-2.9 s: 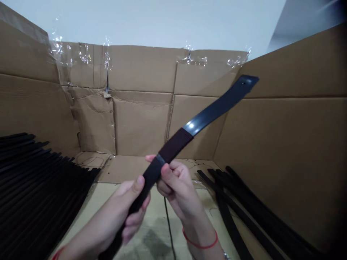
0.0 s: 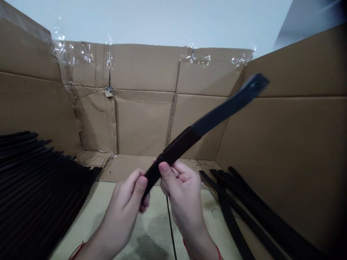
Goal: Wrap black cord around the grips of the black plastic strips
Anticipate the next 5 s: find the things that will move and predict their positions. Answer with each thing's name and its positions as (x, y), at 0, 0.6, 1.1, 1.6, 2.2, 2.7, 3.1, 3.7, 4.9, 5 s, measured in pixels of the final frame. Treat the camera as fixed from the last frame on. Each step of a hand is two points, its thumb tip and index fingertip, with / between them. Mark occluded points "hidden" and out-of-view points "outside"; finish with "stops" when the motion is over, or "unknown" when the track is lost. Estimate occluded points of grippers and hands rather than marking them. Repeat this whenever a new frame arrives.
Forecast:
curved black plastic strip: (176, 149) (167, 147) (172, 156) (175, 148) (156, 149) (177, 153) (169, 154) (173, 153) (154, 146) (159, 153)
black cord: (170, 222) (172, 225) (167, 221) (166, 220) (160, 226) (179, 222) (180, 219) (174, 219) (157, 217) (162, 218)
left hand: (146, 171)/(147, 193) (155, 180)/(152, 196) (148, 175)/(149, 200) (156, 182)/(149, 186) (136, 173)/(139, 204) (153, 179)/(153, 214) (157, 182)/(147, 207) (161, 188)/(150, 213) (143, 164)/(148, 185) (145, 167)/(151, 194)
right hand: (162, 160)/(154, 162) (157, 163)/(152, 167) (147, 171)/(145, 173) (159, 168)/(147, 165) (138, 188)/(137, 173) (173, 161)/(164, 160) (160, 180)/(158, 163) (176, 166)/(166, 170) (148, 162)/(142, 161) (149, 163)/(140, 161)

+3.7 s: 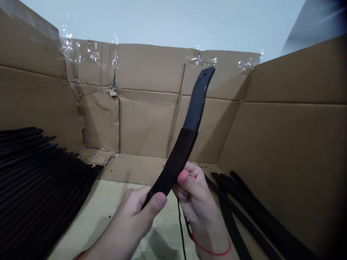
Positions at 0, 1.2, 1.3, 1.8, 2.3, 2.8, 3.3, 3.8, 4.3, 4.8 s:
curved black plastic strip: (178, 157) (159, 148) (164, 156) (171, 152) (166, 147) (172, 151) (172, 152) (166, 151) (179, 148) (173, 145)
black cord: (181, 223) (161, 220) (166, 221) (166, 225) (173, 232) (173, 233) (172, 229) (169, 235) (171, 228) (177, 244)
left hand: (166, 191)/(153, 215) (148, 166)/(151, 187) (150, 169)/(155, 196) (150, 167)/(149, 188) (155, 175)/(150, 192) (150, 173)/(149, 190) (155, 173)/(155, 196) (147, 170)/(150, 198) (151, 172)/(150, 196) (153, 176)/(152, 196)
right hand: (183, 170)/(171, 173) (153, 164)/(147, 162) (154, 166)/(144, 163) (156, 165)/(149, 165) (158, 164)/(153, 168) (153, 167)/(148, 171) (154, 170)/(148, 169) (152, 172)/(143, 170) (160, 169)/(150, 169) (155, 170)/(151, 174)

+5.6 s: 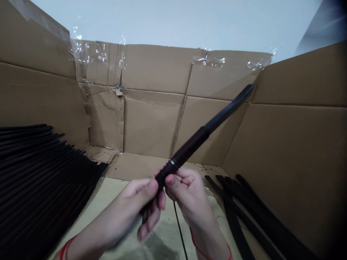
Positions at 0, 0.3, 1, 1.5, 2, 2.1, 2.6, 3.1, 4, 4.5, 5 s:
curved black plastic strip: (186, 151) (181, 150) (182, 148) (172, 149) (174, 144) (176, 144) (172, 144) (174, 143) (173, 154) (169, 152) (172, 151)
black cord: (179, 225) (180, 227) (187, 244) (184, 241) (185, 241) (185, 246) (188, 256) (178, 235) (181, 235) (176, 235) (176, 234)
left hand: (158, 175)/(161, 202) (152, 170)/(158, 205) (158, 172)/(151, 190) (153, 169)/(155, 198) (156, 171)/(154, 197) (157, 169)/(159, 200) (158, 171)/(153, 190) (154, 167)/(154, 194) (154, 170)/(160, 199) (154, 168)/(152, 195) (149, 165)/(154, 201)
right hand: (162, 175)/(154, 176) (165, 173)/(162, 184) (156, 173)/(152, 170) (157, 180)/(146, 173) (160, 169)/(157, 178) (162, 170)/(157, 181) (155, 166)/(155, 170) (156, 168)/(152, 171) (158, 169)/(156, 176) (154, 168)/(152, 174) (156, 170)/(155, 186)

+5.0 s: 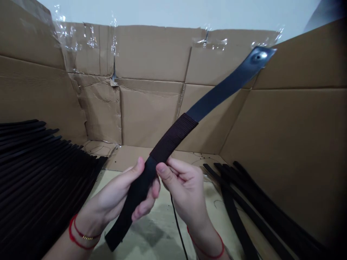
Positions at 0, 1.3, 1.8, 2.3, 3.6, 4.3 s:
curved black plastic strip: (171, 140) (175, 140) (181, 136) (182, 134) (180, 135) (174, 131)
black cord: (177, 222) (176, 223) (184, 236) (184, 223) (181, 220) (188, 228)
left hand: (147, 156)/(155, 191) (156, 160)/(154, 181) (152, 156)/(156, 175) (161, 165)/(160, 180) (158, 159)/(159, 180) (162, 165)/(159, 177)
right hand: (155, 160)/(155, 177) (156, 160)/(150, 156) (161, 154)/(157, 162) (162, 159)/(153, 155) (160, 154)/(150, 155) (166, 154)/(157, 161)

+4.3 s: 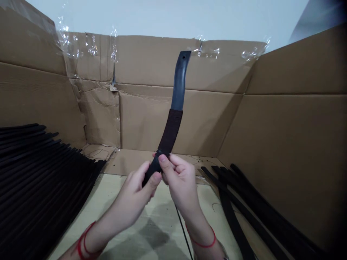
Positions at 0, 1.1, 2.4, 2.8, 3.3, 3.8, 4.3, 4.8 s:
curved black plastic strip: (170, 134) (171, 134) (177, 134) (173, 132) (165, 130) (175, 131) (177, 126) (177, 128)
black cord: (182, 226) (185, 234) (179, 253) (171, 218) (179, 241) (178, 217) (169, 229) (178, 238)
left hand: (158, 167)/(156, 179) (157, 165)/(153, 182) (150, 159)/(149, 180) (153, 161)/(151, 176) (155, 164)/(154, 180) (151, 164)/(156, 183) (149, 158)/(150, 184) (149, 160)/(152, 182)
right hand: (162, 156)/(154, 163) (155, 158)/(152, 160) (150, 162)/(148, 173) (149, 159)/(143, 159) (154, 156)/(151, 165) (153, 159)/(150, 165) (148, 162)/(144, 170) (150, 161)/(149, 170)

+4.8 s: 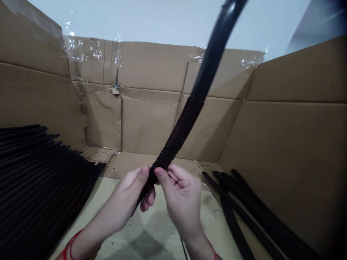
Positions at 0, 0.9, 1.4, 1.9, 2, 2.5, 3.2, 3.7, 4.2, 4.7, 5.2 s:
curved black plastic strip: (181, 133) (177, 135) (185, 145) (188, 144) (189, 140) (188, 138) (183, 144) (189, 145) (186, 140) stops
black cord: (184, 248) (179, 227) (193, 223) (191, 222) (188, 221) (185, 220) (190, 225) (187, 225) (191, 237) (191, 228) (185, 224)
left hand: (153, 165)/(154, 187) (166, 178)/(166, 183) (172, 186)/(163, 197) (157, 169)/(157, 192) (158, 168)/(164, 200) (161, 172)/(157, 194) (158, 171)/(160, 201) (167, 181)/(157, 193) (159, 172)/(153, 195) (164, 179)/(162, 203) (161, 170)/(158, 192)
right hand: (154, 165)/(153, 174) (168, 158)/(160, 155) (187, 151)/(170, 153) (175, 155)/(167, 161) (176, 155)/(164, 159) (173, 158)/(164, 158) (171, 158)/(166, 166) (170, 162)/(159, 160) (172, 161)/(163, 164) (172, 162)/(161, 163) (168, 160)/(159, 163)

